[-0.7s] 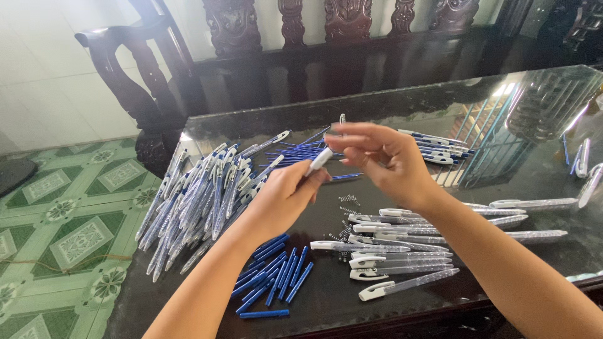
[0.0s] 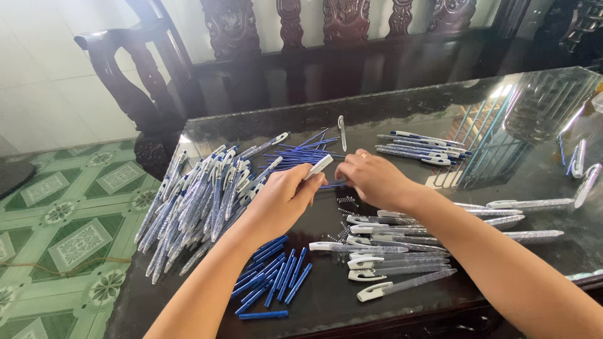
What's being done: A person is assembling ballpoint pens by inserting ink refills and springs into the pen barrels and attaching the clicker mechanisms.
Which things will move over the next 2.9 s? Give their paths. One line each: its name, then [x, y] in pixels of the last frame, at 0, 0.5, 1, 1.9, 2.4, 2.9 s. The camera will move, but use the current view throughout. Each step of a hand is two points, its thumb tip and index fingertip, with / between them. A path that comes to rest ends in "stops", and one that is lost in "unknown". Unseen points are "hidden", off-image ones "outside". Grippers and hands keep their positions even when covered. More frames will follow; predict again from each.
clear pen barrel with white clip: [317, 169] [320, 173] [318, 177] [273, 158] [290, 172] [295, 178]
thin blue ink refill: hidden [374, 127] [362, 139] [299, 134] [321, 156] [332, 160]
blue clicker tube: [299, 283] [299, 283] [299, 283] [338, 200] [362, 150] [367, 138]
left hand: [317, 177]/[312, 199] [323, 179]/[317, 202] [323, 188]/[329, 185] [291, 146]/[295, 165] [311, 164]/[313, 171] [316, 167]/[321, 172]
right hand: [353, 182]/[349, 179] [352, 145]/[353, 139] [339, 160]/[339, 153] [300, 290]/[298, 288] [370, 152]/[352, 156] [370, 137]/[363, 137]

